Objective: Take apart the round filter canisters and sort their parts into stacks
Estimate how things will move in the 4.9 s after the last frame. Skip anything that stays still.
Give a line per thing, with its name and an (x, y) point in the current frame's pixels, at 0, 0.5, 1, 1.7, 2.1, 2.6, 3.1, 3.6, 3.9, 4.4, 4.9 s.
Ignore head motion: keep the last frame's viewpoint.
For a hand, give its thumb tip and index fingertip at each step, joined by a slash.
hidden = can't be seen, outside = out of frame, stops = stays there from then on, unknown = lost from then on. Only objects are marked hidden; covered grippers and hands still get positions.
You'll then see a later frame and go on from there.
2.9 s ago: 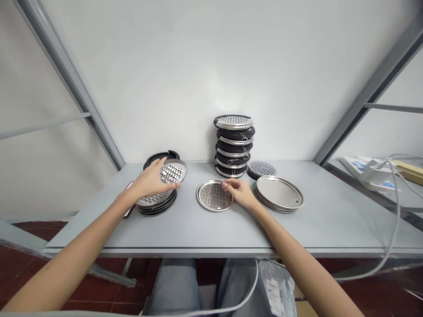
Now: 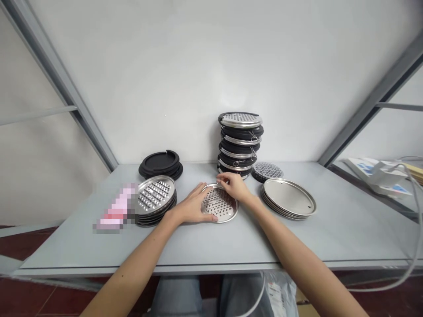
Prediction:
left hand: (218, 221)/(212, 186) (212, 211)/(209, 187) (217, 216)/(210, 188) (217, 215)/(211, 189) unknown
right hand: (219, 181)/(216, 181) (228, 183)/(224, 182) (226, 186)/(224, 187) (227, 187)/(224, 188) (227, 188)/(226, 188) (227, 187)/(225, 188) (227, 186)/(226, 188) (228, 185)/(226, 187) (229, 185)/(227, 187) (229, 184)/(227, 185) (236, 185)/(233, 187)

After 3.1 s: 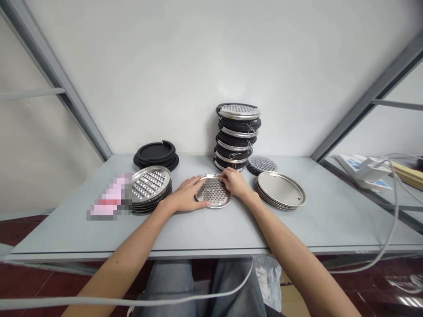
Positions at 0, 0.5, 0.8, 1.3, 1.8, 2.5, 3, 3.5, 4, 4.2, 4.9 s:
right hand: (222, 177)/(220, 179) (223, 177)/(221, 178) (224, 177)/(221, 179) (224, 175)/(222, 177) (230, 177)/(227, 178) (219, 181)/(216, 181) (219, 181)/(216, 182) (219, 178)/(221, 188) stops

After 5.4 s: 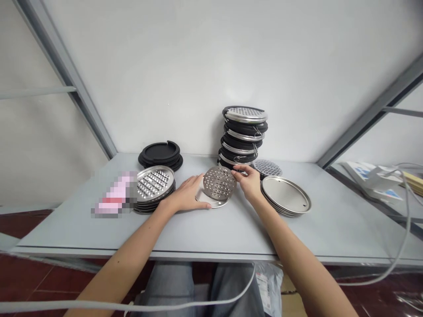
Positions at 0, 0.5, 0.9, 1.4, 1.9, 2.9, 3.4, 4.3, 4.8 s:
thin perforated metal disc: (219, 183) (215, 186) (212, 183) (212, 189) (215, 192) (267, 161) (265, 164) stops
shallow round metal tray: (213, 199) (213, 190) stops
left hand: (211, 208)/(210, 172) (215, 207)/(211, 167) (214, 204)/(206, 164) (213, 211)/(209, 167) (213, 211)/(212, 169) (202, 186)/(206, 186) (204, 187)/(206, 186) (205, 188)/(208, 185) (209, 192)/(205, 171)
right hand: (231, 170)/(234, 168) (225, 174)/(226, 170) (227, 173)/(227, 164) (216, 213)/(213, 169) (218, 215)/(210, 175) (260, 164)/(274, 151) (257, 168)/(268, 159) (276, 155)/(277, 154) (225, 176)/(218, 174)

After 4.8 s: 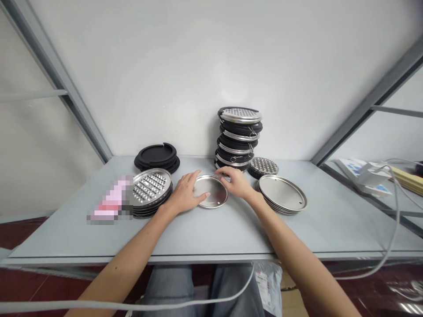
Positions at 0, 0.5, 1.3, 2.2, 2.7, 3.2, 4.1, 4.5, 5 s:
shallow round metal tray: (211, 191) (208, 192) (265, 188) (283, 192) stops
small metal wire hook: hidden hidden hidden (228, 185) (228, 185) hidden hidden (231, 183) (239, 190)
left hand: (207, 194)/(203, 172) (210, 212)/(204, 178) (203, 184)/(197, 164) (202, 184)/(205, 175) (206, 189)/(207, 180) (204, 191)/(207, 182) stops
right hand: (222, 177)/(215, 176) (222, 183)/(216, 182) (267, 202)/(262, 197) (270, 199)/(268, 197) (241, 187)/(237, 184) (213, 188)/(208, 185) (223, 187)/(224, 186) (230, 185)/(231, 186) (241, 175)/(237, 176)

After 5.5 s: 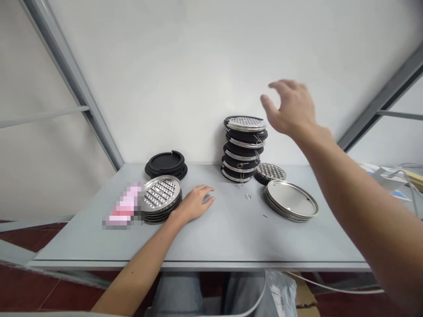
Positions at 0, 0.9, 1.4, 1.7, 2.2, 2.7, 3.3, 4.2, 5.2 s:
round metal canister with perforated lid: (247, 122) (244, 123) (248, 117) (249, 112) (227, 150) (216, 185) (217, 186) (215, 187) (227, 189)
round black plastic holder: (246, 131) (244, 131) (246, 122) (247, 117) (222, 154) (215, 188) (216, 192) (214, 194) (224, 192)
left hand: (213, 198)/(216, 191) (214, 200)/(217, 194) (215, 199)/(217, 187) (215, 197)/(218, 189) (204, 184)/(203, 172) (208, 185)/(209, 178) (218, 198)/(216, 185) (219, 203)/(218, 192) (213, 195)/(216, 186)
right hand: (262, 97)/(269, 88) (247, 133)/(246, 124) (257, 121)/(255, 115) (257, 115)/(255, 112) (239, 153)/(237, 143) (222, 188)/(219, 180) (229, 194)/(224, 181) (226, 200)/(221, 189) (232, 197)/(225, 187)

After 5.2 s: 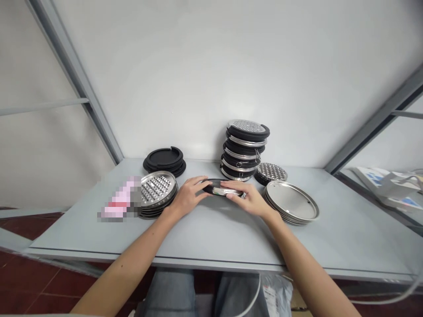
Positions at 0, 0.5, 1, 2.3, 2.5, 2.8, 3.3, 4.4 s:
round metal canister with perforated lid: (225, 188) (232, 183) (247, 170) (212, 189) stops
round black plastic holder: (220, 190) (226, 189) (214, 178) (157, 153) (161, 154) stops
left hand: (210, 192)/(213, 184) (209, 187)/(211, 178) (198, 169)/(196, 161) (151, 164)/(151, 159) (153, 165)/(154, 161) (156, 165)/(157, 152) (155, 163)/(154, 152) (181, 158)/(178, 150)
right hand: (229, 195)/(222, 185) (249, 179)/(241, 176) (271, 165)/(256, 168) (217, 207)/(211, 203) (216, 206)/(211, 204) (204, 188)/(200, 181) (179, 166)/(179, 155) (196, 168)/(193, 160)

